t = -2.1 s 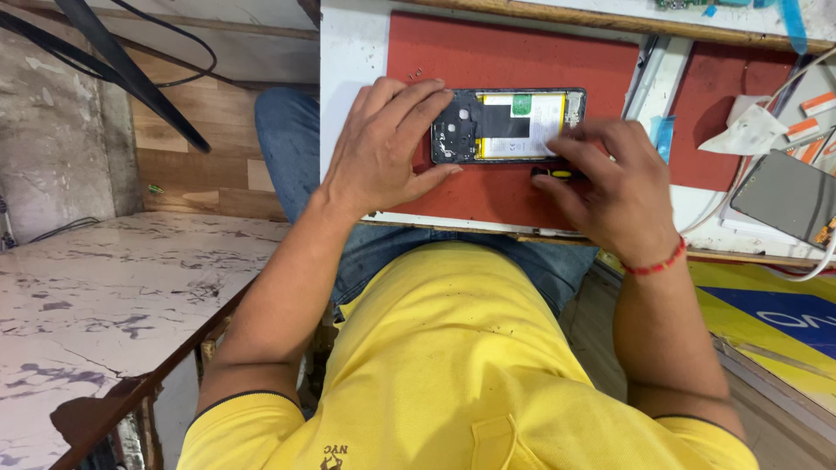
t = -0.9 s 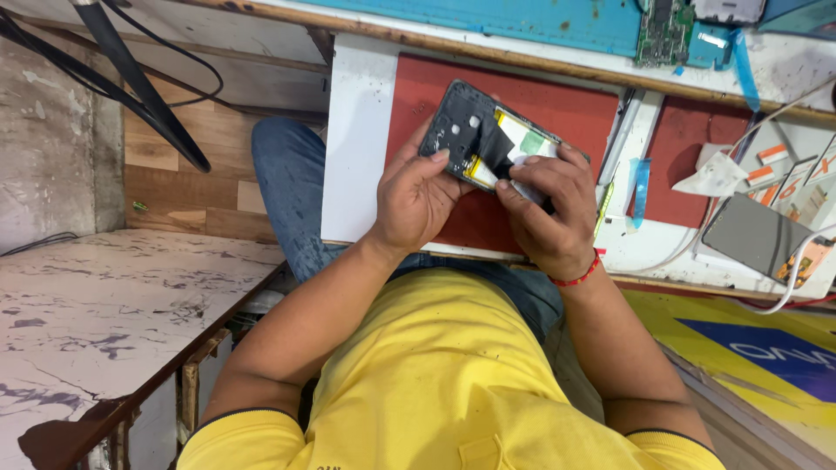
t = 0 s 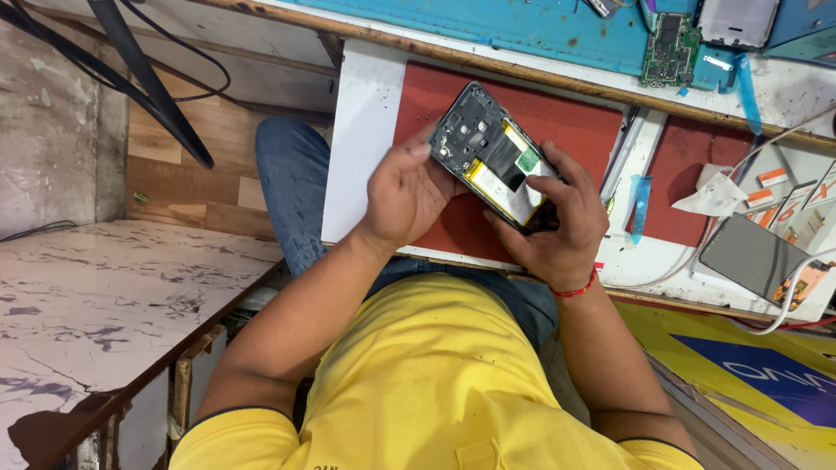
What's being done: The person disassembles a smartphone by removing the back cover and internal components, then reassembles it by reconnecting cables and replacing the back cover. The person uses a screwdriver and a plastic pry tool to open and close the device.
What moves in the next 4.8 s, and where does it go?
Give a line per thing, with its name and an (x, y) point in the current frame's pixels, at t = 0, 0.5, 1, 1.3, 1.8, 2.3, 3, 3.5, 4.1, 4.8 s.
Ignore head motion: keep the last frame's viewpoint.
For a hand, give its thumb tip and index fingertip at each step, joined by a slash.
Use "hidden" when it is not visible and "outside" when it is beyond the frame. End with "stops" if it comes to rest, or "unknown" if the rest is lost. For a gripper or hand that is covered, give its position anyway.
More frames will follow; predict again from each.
smartphone with back cover removed: (499, 157) (540, 163) (479, 138) (466, 132) (518, 126) (449, 141) (446, 141) (445, 141) (454, 144) (446, 159)
left hand: (423, 144)/(472, 109) (479, 166)/(447, 106) (524, 171)/(485, 107) (488, 151)/(465, 117) (480, 143)/(481, 82) (357, 101)/(461, 80) (346, 106)/(464, 85) (345, 105)/(465, 88) (342, 111)/(473, 92) (355, 134)/(421, 101)
right hand: (489, 208)/(534, 176) (574, 189)/(585, 185) (575, 166)/(567, 140) (532, 199)/(524, 191) (547, 207)/(555, 173) (657, 221)/(577, 182) (640, 208)/(553, 195) (637, 209)/(553, 195) (560, 227)/(548, 196) (527, 212)/(520, 195)

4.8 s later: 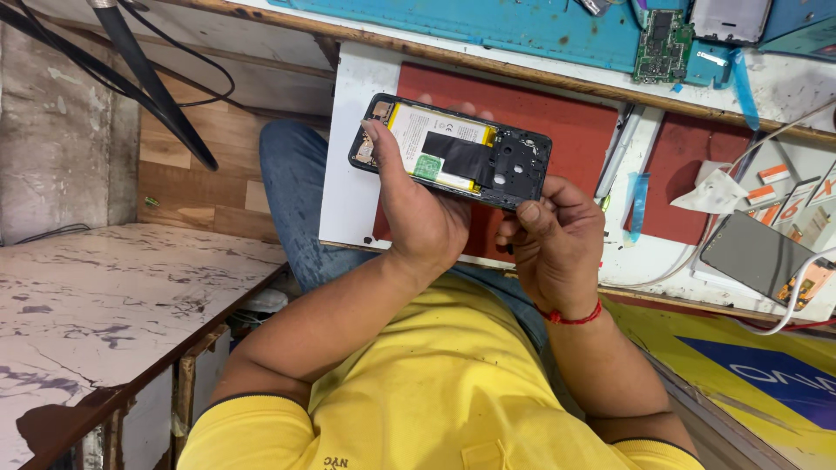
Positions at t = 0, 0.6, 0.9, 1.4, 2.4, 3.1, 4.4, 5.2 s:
smartphone with back cover removed: (451, 151) (456, 151) (452, 151) (448, 147) (484, 121) (482, 119) (478, 137) (481, 145)
left hand: (361, 127)/(426, 96) (371, 123)/(433, 102) (369, 126)/(430, 99) (374, 141)/(422, 90) (443, 87)/(481, 65) (439, 76)/(488, 57) (403, 129)/(440, 82) (442, 156)/(420, 109)
right hand: (531, 204)/(524, 187) (526, 213)/(526, 186) (523, 215)/(525, 184) (526, 212)/(525, 179) (493, 230)/(480, 222) (233, 284)/(215, 367) (631, 109)/(601, 138) unknown

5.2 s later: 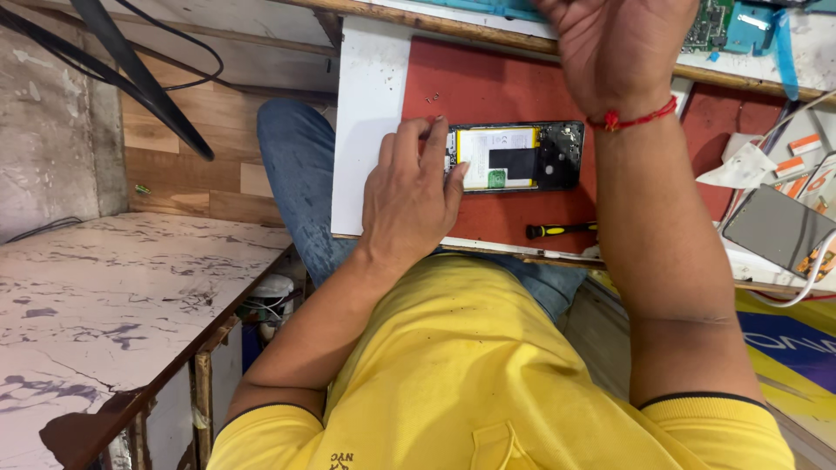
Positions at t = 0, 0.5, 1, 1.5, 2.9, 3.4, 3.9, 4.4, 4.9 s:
smartphone with back cover removed: (507, 157) (505, 150) (508, 149) (509, 152) (555, 131) (478, 127) (576, 172) (498, 123) (492, 122)
left hand: (465, 168)/(441, 119) (476, 174)/(451, 128) (477, 173)/(451, 130) (477, 170)/(452, 130) (514, 157)/(514, 140) (457, 108)/(478, 94) (560, 204)/(508, 104) (540, 144)/(508, 104) (529, 150)/(501, 109)

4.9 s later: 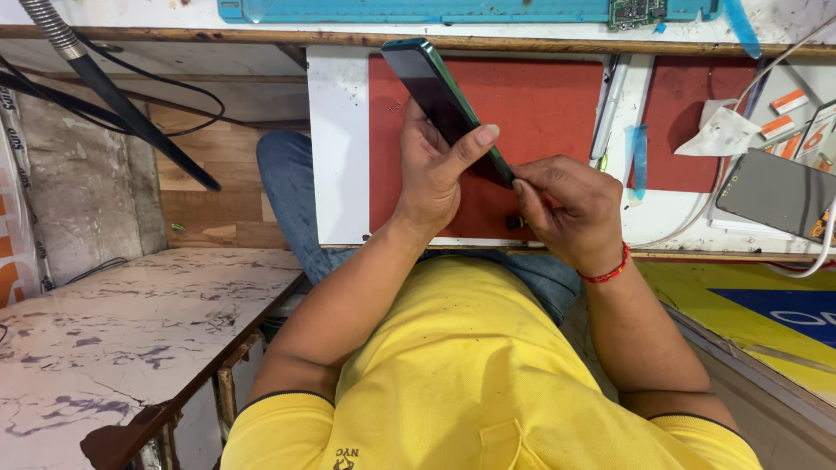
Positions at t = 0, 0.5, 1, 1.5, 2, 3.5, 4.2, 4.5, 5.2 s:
smartphone with back cover removed: (449, 112) (488, 97) (505, 162) (490, 141) (497, 168) (531, 152) (535, 168) (534, 172) (540, 179)
left hand: (486, 133)/(457, 100) (475, 128)/(470, 88) (478, 147)/(503, 155) (481, 157)/(478, 119) (503, 160)/(502, 139) (522, 161)/(523, 141) (519, 172)/(526, 152) (527, 175)/(526, 157) (548, 192)/(585, 130)
right hand: (516, 180)/(515, 172) (531, 183)/(557, 132) (535, 199)/(554, 162) (527, 215)/(546, 182) (513, 215)/(523, 195) (561, 157)/(597, 147) (549, 172)/(557, 150) (561, 179)/(577, 155) outside

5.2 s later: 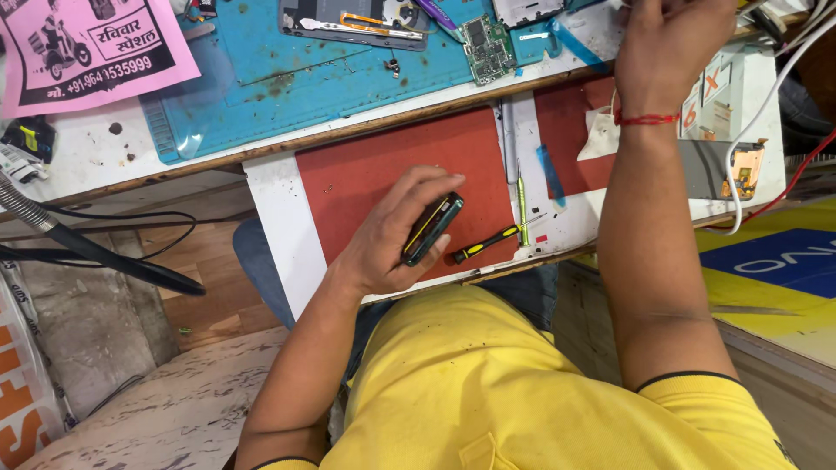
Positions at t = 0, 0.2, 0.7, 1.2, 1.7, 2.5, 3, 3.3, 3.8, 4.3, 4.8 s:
smartphone with back cover removed: (432, 228) (431, 227) (457, 196) (449, 200) (447, 203) (458, 200) (455, 197) (434, 230) (433, 244) (443, 229) (443, 196)
pink and yellow cord with ejector pin: hidden hidden (573, 96) (574, 94) (573, 91) (557, 106) (672, 93) (657, 44) hidden hidden hidden
left hand: (445, 237)/(455, 180) (443, 233)/(455, 180) (462, 217)/(472, 149) (459, 203)/(471, 152) (454, 210)/(469, 155) (459, 222)/(476, 156) (460, 211)/(476, 154) (449, 242)/(461, 202) (441, 255)/(440, 222) (450, 238)/(443, 219) (445, 212)/(440, 205)
right hand: outside outside (537, 154)/(534, 152) (514, 167)/(514, 159) (507, 173)/(511, 164) (499, 170)/(504, 167) (603, 133)/(607, 135) (624, 69)/(635, 75) (471, 228)/(446, 214) (476, 232)/(463, 215) (467, 196)/(459, 187)

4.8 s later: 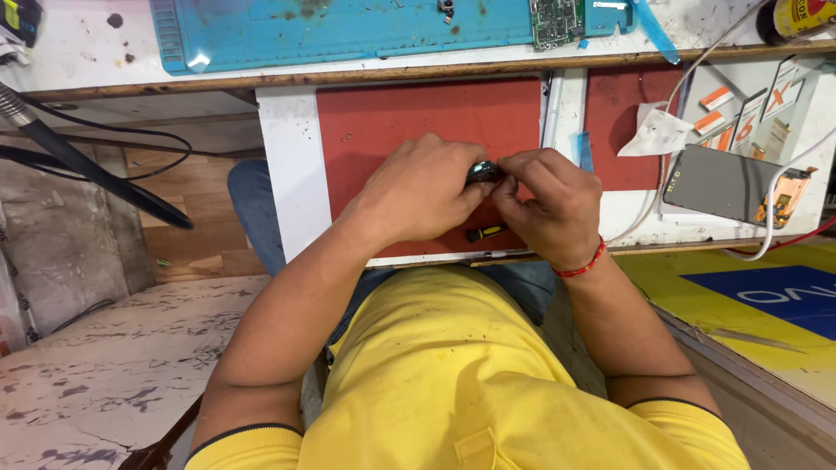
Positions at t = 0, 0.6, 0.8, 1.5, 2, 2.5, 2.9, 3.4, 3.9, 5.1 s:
smartphone with back cover removed: (483, 171) (470, 174) (462, 180) (419, 214) (426, 185) (433, 195) (436, 199) (444, 202) (455, 210) (448, 178)
small SIM card tray: hidden (502, 172) (508, 148) (468, 32) (434, 34) stops
left hand: (483, 189)/(477, 181) (477, 196)/(474, 183) (468, 202)/(467, 189) (429, 237)/(437, 214) (465, 217)/(388, 138) (476, 220)/(414, 145) (481, 222)/(421, 148) (487, 226)/(432, 152) (486, 225)/(449, 171) (433, 158)/(395, 108)
right hand: (509, 176)/(504, 164) (518, 173)/(518, 169) (522, 137)/(522, 135) (489, 21)/(490, 9) (449, 214)/(458, 182) (478, 215)/(470, 206) (477, 217)/(474, 211) (484, 218)/(480, 210) (489, 236)/(439, 176) (538, 205)/(536, 203)

